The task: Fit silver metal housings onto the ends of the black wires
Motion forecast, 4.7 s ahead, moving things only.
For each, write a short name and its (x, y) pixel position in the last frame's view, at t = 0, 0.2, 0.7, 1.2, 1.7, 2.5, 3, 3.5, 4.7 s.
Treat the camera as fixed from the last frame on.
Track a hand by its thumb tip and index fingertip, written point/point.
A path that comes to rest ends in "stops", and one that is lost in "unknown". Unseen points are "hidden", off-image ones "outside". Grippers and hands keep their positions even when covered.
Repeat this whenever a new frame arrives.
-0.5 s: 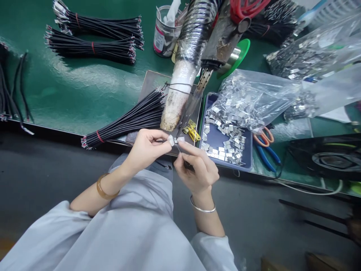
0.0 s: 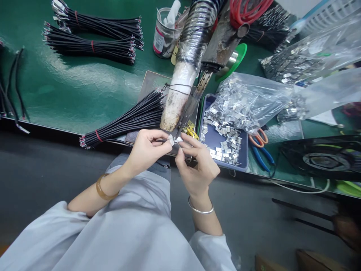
black wire: (159, 140) (160, 139) (160, 142) (160, 144) (155, 151) (159, 146) (160, 144) stops
left hand: (173, 143)/(176, 146) (173, 142)/(175, 144) (173, 143)/(173, 146) (174, 145)/(173, 148) (170, 146)/(169, 157) (171, 146)/(176, 150) (172, 144)/(176, 148) (171, 147)/(173, 150) (173, 143)/(177, 148)

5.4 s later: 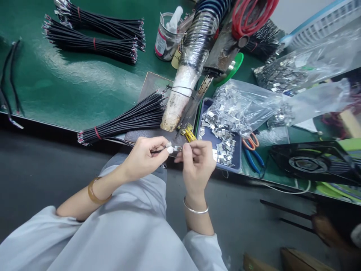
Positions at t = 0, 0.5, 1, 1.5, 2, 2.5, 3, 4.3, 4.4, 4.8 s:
black wire: (157, 151) (157, 144) (156, 149) (158, 145) (160, 143) (159, 147) hidden hidden hidden hidden
silver metal housing: (178, 148) (176, 142) (177, 150) (176, 142) (178, 139) (177, 143) hidden hidden hidden hidden
black wire: hidden hidden hidden hidden hidden hidden (139, 150) (159, 148) (159, 149) (159, 153)
thin solder wire: (190, 137) (188, 135) (186, 133) hidden hidden hidden (212, 111) (194, 135) (189, 130) (188, 134)
left hand: (172, 149)/(168, 157) (172, 142)/(167, 148) (173, 151)/(172, 156) (170, 144)/(174, 148) (171, 140)/(176, 143) (170, 146)/(171, 151) (152, 144)/(156, 146) (173, 150)/(172, 154) (173, 150)/(172, 154) (171, 151)/(170, 158)
right hand: (183, 144)/(184, 149) (177, 147)/(176, 150) (180, 147)/(181, 152) (178, 146)/(177, 149) (177, 144)/(177, 146) (182, 149)/(181, 153) (217, 146)/(221, 150) (183, 153)/(181, 156) (179, 151)/(175, 153) (177, 153)/(174, 155)

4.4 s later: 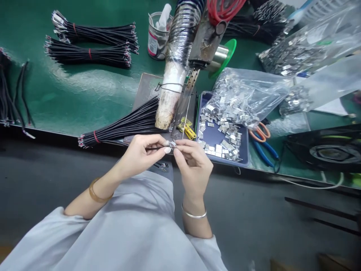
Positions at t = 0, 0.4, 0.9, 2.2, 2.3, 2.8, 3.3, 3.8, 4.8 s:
black wire: (156, 148) (157, 152) (153, 146) (156, 138) (156, 139) (156, 140) (157, 141) (154, 153) (153, 146)
silver metal housing: (173, 144) (172, 146) (179, 142) (175, 139) (174, 138) (174, 138) (174, 141) (171, 153) (167, 146)
thin solder wire: (184, 126) (184, 131) (183, 133) (176, 143) (176, 144) (177, 142) (177, 140) (178, 138) hidden
left hand: (169, 148)/(169, 152) (169, 150)/(168, 156) (173, 152)/(167, 154) (169, 140)/(172, 143) (170, 141)/(172, 143) (170, 141)/(171, 145) (170, 143)/(172, 146) (168, 156)/(165, 159) (168, 149)/(163, 156)
right hand: (175, 149)/(172, 151) (175, 151)/(171, 153) (181, 152)/(178, 149) (174, 146)/(174, 151) (175, 146)/(174, 151) (175, 145)/(175, 151) (172, 145)/(172, 149) (176, 149)/(176, 152) (203, 156)/(209, 151)

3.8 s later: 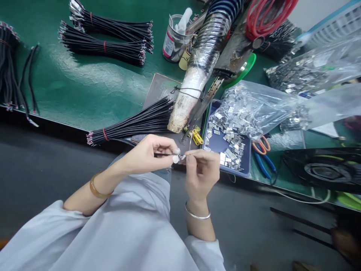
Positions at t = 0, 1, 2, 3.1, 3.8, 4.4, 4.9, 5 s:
black wire: (165, 154) (163, 148) (167, 145) (168, 165) hidden hidden hidden hidden
silver metal housing: (182, 157) (177, 149) (186, 143) (181, 166) hidden hidden hidden hidden
silver metal housing: hidden hidden hidden hidden hidden (190, 151) (181, 149) (182, 149)
thin solder wire: (190, 142) hidden (189, 149) hidden hidden hidden hidden hidden
left hand: (179, 160)/(176, 161) (179, 152)/(172, 158) (180, 146)/(177, 151) (173, 165)/(172, 173) (168, 137)/(169, 141) (178, 150)/(175, 156) (177, 153)/(174, 160) (176, 154)/(173, 162)
right hand: (187, 153)/(187, 156) (215, 163)/(223, 159) (186, 150)/(187, 155) unknown

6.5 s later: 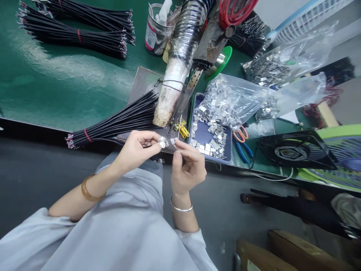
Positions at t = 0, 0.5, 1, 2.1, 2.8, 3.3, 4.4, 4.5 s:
black wire: (150, 142) (151, 139) (153, 137) (154, 140) (158, 153) (151, 148) (153, 138) (153, 138)
silver metal housing: (173, 141) (170, 138) (171, 136) (171, 137) (172, 148) (169, 147) (171, 136) (171, 135)
thin solder wire: (179, 128) (170, 147) hidden (182, 122) (183, 122) (182, 129) hidden hidden
left hand: (167, 146)/(166, 150) (166, 142)/(166, 146) (166, 137)/(167, 141) (164, 139)/(164, 145) (165, 148)/(167, 154) (164, 150)/(163, 156) (165, 137)/(165, 144) (165, 137)/(167, 142)
right hand: (174, 152)/(174, 153) (168, 151)/(167, 155) (171, 144)/(171, 147) (171, 143)/(171, 147) (176, 142)/(178, 147) (168, 147)/(166, 150) (171, 142)/(171, 147) (171, 141)/(171, 145)

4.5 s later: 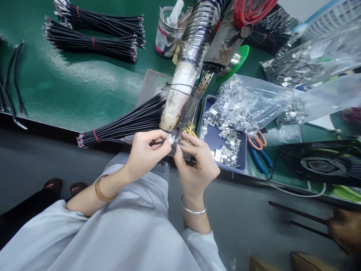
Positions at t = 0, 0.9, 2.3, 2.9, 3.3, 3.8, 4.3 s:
few black wires with silver plugs: hidden hidden hidden (81, 200) (161, 185) (167, 166) (164, 159)
right hand: (177, 146)/(177, 150) (177, 149)/(177, 156) (228, 168)/(234, 172) (230, 191)/(236, 194) (191, 179)/(187, 166) (185, 166)/(184, 165) (181, 156)/(179, 154)

